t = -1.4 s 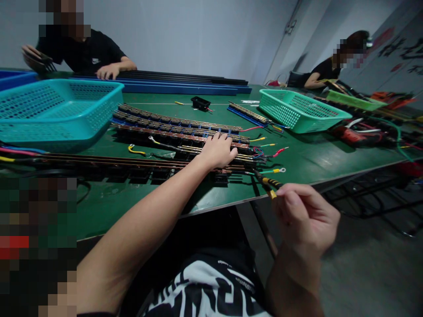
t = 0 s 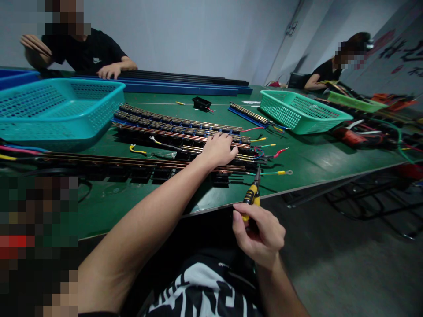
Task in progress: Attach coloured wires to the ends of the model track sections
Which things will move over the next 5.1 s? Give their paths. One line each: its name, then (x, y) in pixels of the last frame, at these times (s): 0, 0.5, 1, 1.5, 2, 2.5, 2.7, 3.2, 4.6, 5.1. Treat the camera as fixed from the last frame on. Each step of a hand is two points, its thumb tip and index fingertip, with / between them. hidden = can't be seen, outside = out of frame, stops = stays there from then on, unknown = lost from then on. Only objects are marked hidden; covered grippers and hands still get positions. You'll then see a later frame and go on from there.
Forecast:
yellow and black long-nose pliers: (252, 194) (265, 192) (260, 149) (257, 122) (248, 125) (258, 124) (268, 122) (273, 137) (269, 147) (272, 145)
right hand: (235, 212)/(233, 209) (269, 211)/(265, 210) unknown

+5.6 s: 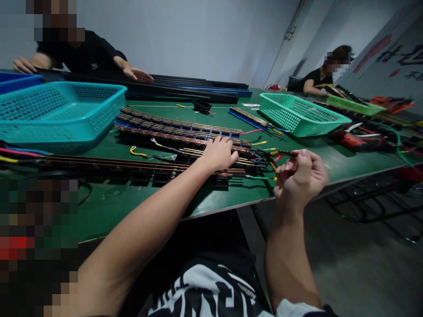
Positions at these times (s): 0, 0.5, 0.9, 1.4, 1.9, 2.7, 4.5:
yellow and black long-nose pliers: (276, 158) (267, 159) (261, 168) (273, 158) (278, 160) (287, 171) (289, 194)
right hand: (305, 147)/(295, 154) (271, 153)/(270, 161) (251, 166)/(253, 170) (297, 154)/(296, 156) (310, 156)/(299, 158) (322, 167)/(313, 170) (341, 203)/(325, 192)

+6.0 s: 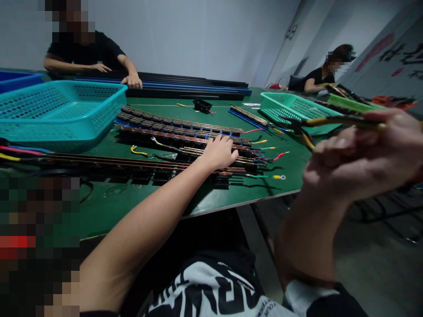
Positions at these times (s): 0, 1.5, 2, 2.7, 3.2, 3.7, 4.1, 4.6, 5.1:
yellow and black long-nose pliers: (317, 129) (252, 127) (251, 129) (272, 137) (270, 141) (253, 151) (260, 146) (285, 153) (269, 155)
right hand: (392, 116)/(354, 118) (254, 111)/(252, 125) (250, 114)/(249, 127) (290, 124)/(282, 130) (282, 131)/(271, 138) (246, 148)/(245, 155) (265, 137)/(259, 146) (319, 144)/(302, 151) (291, 145)/(281, 154)

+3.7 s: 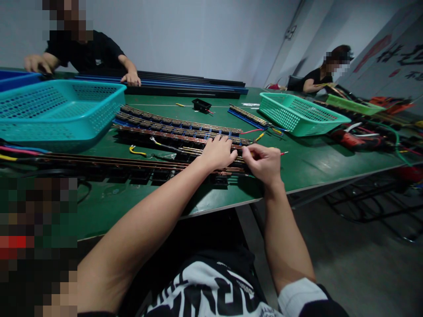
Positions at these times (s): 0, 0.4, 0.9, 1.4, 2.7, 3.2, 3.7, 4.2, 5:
yellow and black long-nose pliers: (252, 151) (259, 146) (284, 153) (268, 155) (256, 164) (275, 160) (290, 171) (287, 175) (273, 168)
right hand: (245, 148)/(244, 155) (264, 137)/(258, 146) (317, 144)/(301, 151) (289, 145)/(280, 154) (244, 164)/(243, 169) (305, 154)/(293, 161) (329, 172)/(315, 175) (324, 177)/(310, 177) (286, 167)/(278, 174)

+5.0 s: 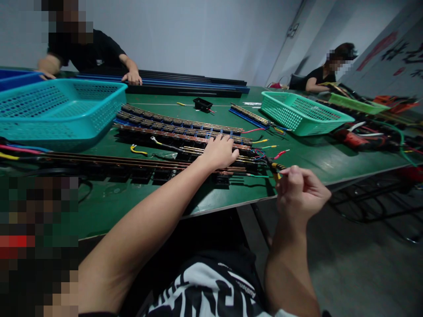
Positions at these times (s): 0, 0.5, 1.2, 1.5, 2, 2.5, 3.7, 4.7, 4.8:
yellow and black long-nose pliers: (276, 168) (266, 174) (283, 170) (287, 172) (297, 194) (279, 193) (303, 201) (263, 124) (261, 127)
right hand: (289, 167)/(280, 174) (253, 182)/(256, 191) (303, 166)/(302, 170) (316, 169)/(313, 172) (339, 208)/(336, 209) (309, 199)/(305, 207) (346, 214)/(341, 214) (271, 108)/(271, 116) (268, 110)/(269, 117)

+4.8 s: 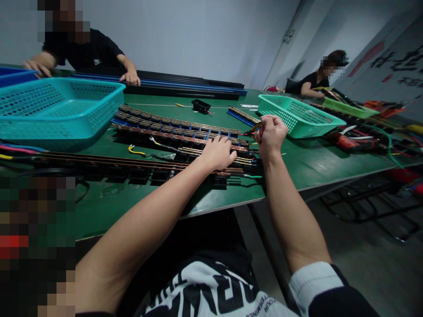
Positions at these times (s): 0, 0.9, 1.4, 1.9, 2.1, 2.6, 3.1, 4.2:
yellow and black long-nose pliers: (258, 129) (253, 131) (271, 136) (265, 147) (267, 149) (263, 148) (253, 153) (283, 157)
right hand: (265, 112)/(266, 119) (249, 127)/(248, 128) (292, 123)/(291, 129) (277, 140)/(277, 145) (280, 143)/(281, 147) (270, 140)/(270, 143) (244, 152)/(246, 155) (318, 152)/(313, 157)

